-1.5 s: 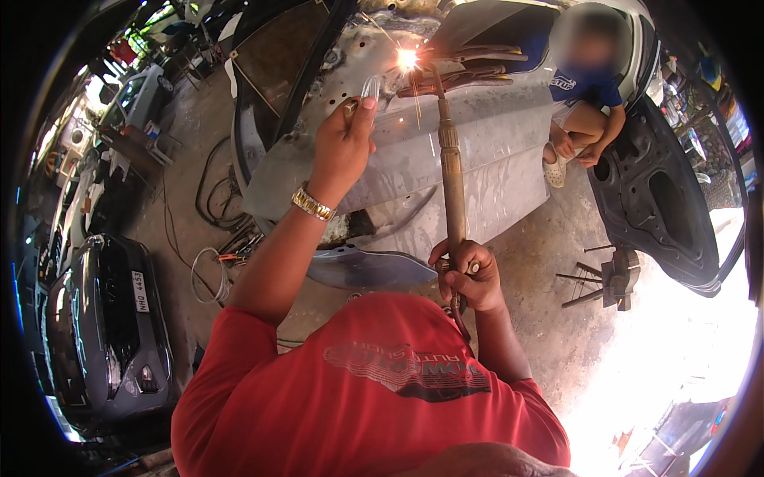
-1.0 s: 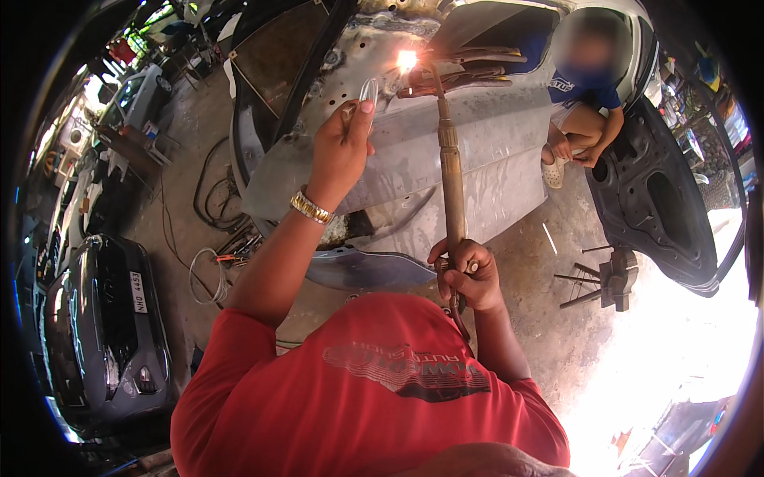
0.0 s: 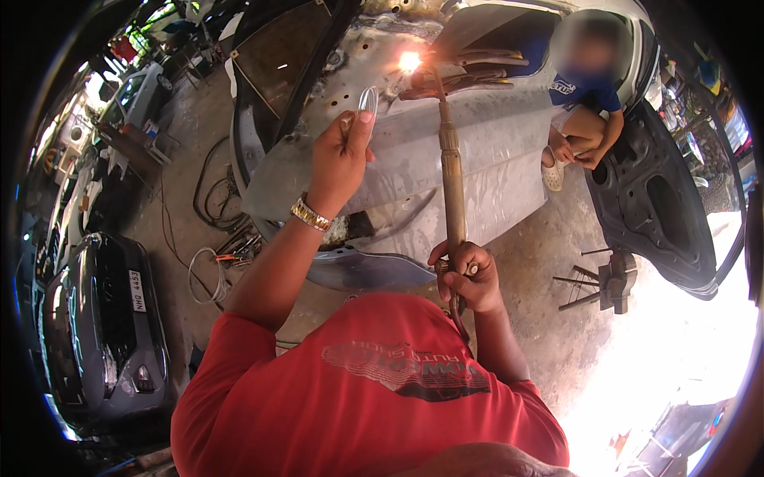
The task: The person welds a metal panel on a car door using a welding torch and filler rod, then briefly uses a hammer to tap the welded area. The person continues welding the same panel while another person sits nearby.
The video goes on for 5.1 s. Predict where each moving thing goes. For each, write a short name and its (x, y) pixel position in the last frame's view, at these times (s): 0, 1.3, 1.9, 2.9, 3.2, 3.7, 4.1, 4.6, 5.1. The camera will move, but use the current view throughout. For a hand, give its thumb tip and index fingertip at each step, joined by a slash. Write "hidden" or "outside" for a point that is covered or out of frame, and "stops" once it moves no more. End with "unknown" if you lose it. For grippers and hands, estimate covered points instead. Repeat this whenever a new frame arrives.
left hand: (367, 112)/(370, 139) (365, 110)/(364, 137) (366, 110)/(365, 137) (364, 110)/(365, 136) (366, 109)/(366, 135) (376, 102)/(368, 132) (376, 101)/(369, 131) stops

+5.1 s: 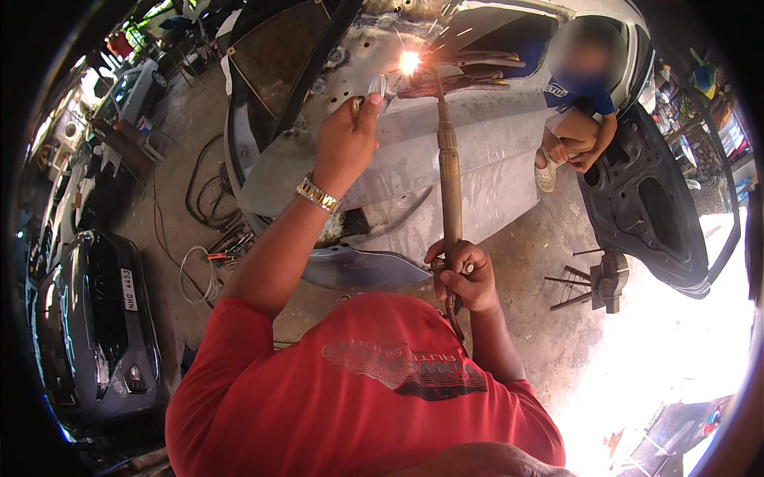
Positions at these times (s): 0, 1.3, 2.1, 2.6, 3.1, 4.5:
brass welding torch: (450, 181) (450, 181) (450, 182) (454, 185) (326, 261) (199, 245)
coiled silver filler wire: (375, 95) (367, 101) (377, 112) (370, 147) hidden (208, 238)
left hand: (380, 94)/(371, 124) (368, 105)/(368, 131) (379, 120)/(372, 141) (376, 153)/(379, 170) (308, 255)/(343, 262) (219, 266)/(216, 259)
right hand: (442, 275)/(456, 273) (442, 275)/(455, 274) (441, 274)/(456, 273) (437, 287)/(454, 286) (310, 342)/(309, 318) outside

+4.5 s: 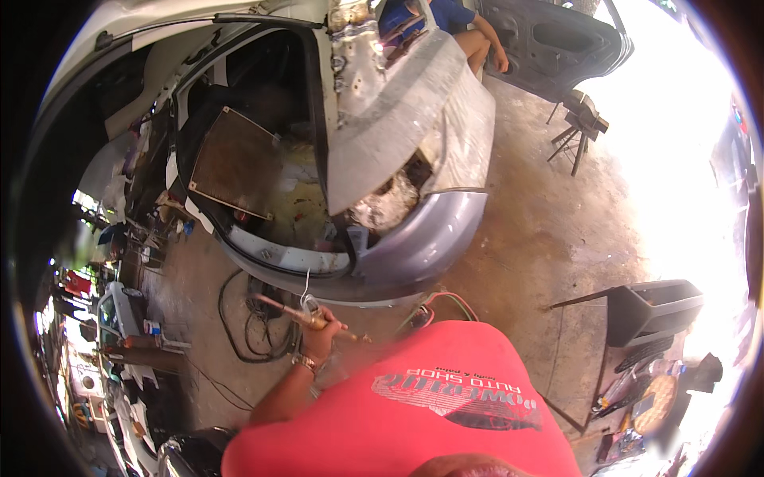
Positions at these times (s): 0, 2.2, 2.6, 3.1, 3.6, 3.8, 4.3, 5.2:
brass welding torch: (304, 318) (265, 316) (262, 311) (265, 310) (266, 307) (267, 305) (268, 306) (287, 307)
coiled silver filler wire: (308, 305) (271, 311) (272, 307) (273, 306) (276, 303) (277, 303) (277, 302) (296, 296)
wooden-handled hammer: hidden (399, 63) (398, 71) (396, 65) (403, 65) (404, 69) (410, 63) (465, 161)
left hand: (337, 321)/(330, 317) (293, 319)/(290, 318) (293, 318)/(290, 317) (295, 316)/(293, 315) (299, 314)/(297, 312) (299, 314)/(298, 312) (299, 313)/(299, 310) (325, 306)/(321, 300)
right hand: (577, 429)/(573, 432) (399, 88)/(410, 70) (401, 92)/(415, 74) (396, 91)/(408, 74) (398, 91)/(413, 74) (400, 99)/(412, 81) (397, 95)/(410, 76) (463, 207)/(477, 177)

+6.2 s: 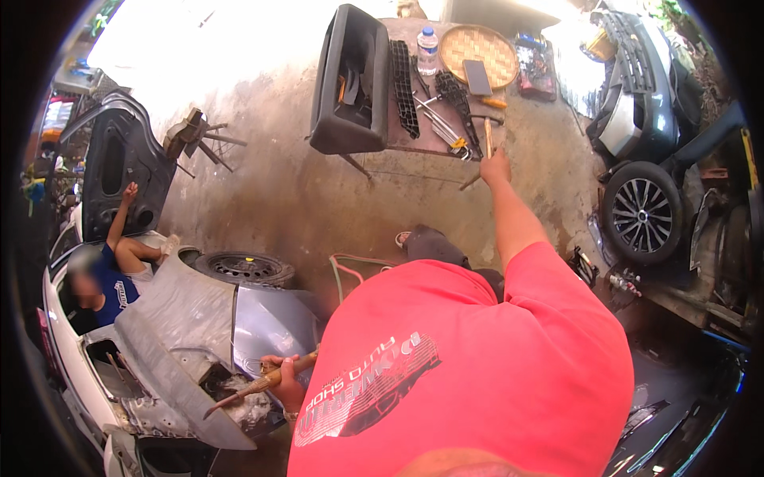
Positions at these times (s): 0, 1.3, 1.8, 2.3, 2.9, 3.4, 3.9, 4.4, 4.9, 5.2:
brass welding torch: (269, 380) (259, 424) (168, 391) (159, 340) (169, 367) (214, 416) (159, 370) (147, 349) (153, 360) (153, 361)
coiled silver filler wire: (270, 367) (244, 426) (240, 399) (237, 380) (242, 440) (226, 443) (196, 438) (171, 407) (167, 419) (163, 422)
small gold lighter: hidden hidden hidden (243, 366) (234, 421) (219, 429) (197, 425) (178, 407) hidden hidden
left hand: (287, 359)/(278, 358) (246, 396)/(246, 400) (155, 393)/(165, 378) (237, 375)/(234, 360) (228, 415)/(227, 419) (201, 416)/(206, 418) (195, 419)/(197, 423) (177, 404)/(178, 404) (175, 415)/(172, 415) (169, 419)/(168, 417)
right hand: (485, 158)/(496, 150) (322, 370)/(313, 405) (219, 371)/(218, 375) (187, 326)/(188, 326) (186, 331)/(189, 336) (203, 368)/(210, 390) (169, 335)/(173, 332) (173, 331)/(167, 324) (179, 346)/(170, 337) (179, 348)/(171, 340)

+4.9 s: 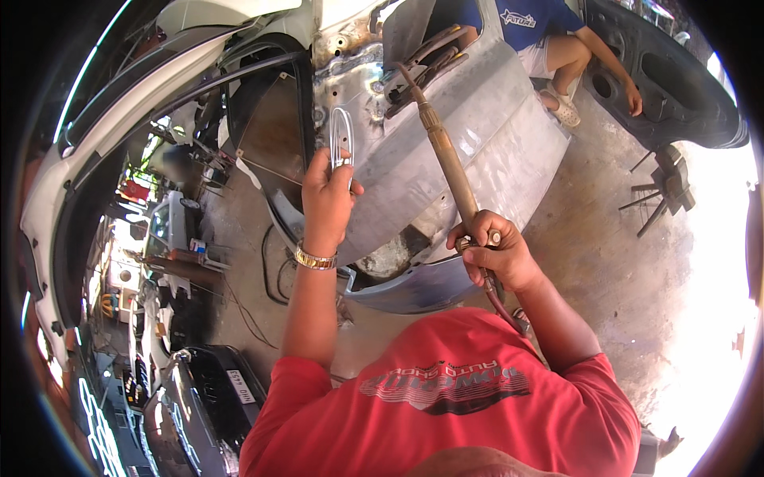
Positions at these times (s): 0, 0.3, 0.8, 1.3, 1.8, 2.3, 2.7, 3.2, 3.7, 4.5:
coiled silver filler wire: (341, 143) (334, 140) (343, 137) (337, 121) (338, 113) (343, 108) stops
left hand: (349, 166)/(349, 156) (340, 161)/(344, 155) (339, 149)/(341, 155) (334, 146)/(338, 139) (335, 138)/(341, 139) (341, 130)/(345, 132) stops

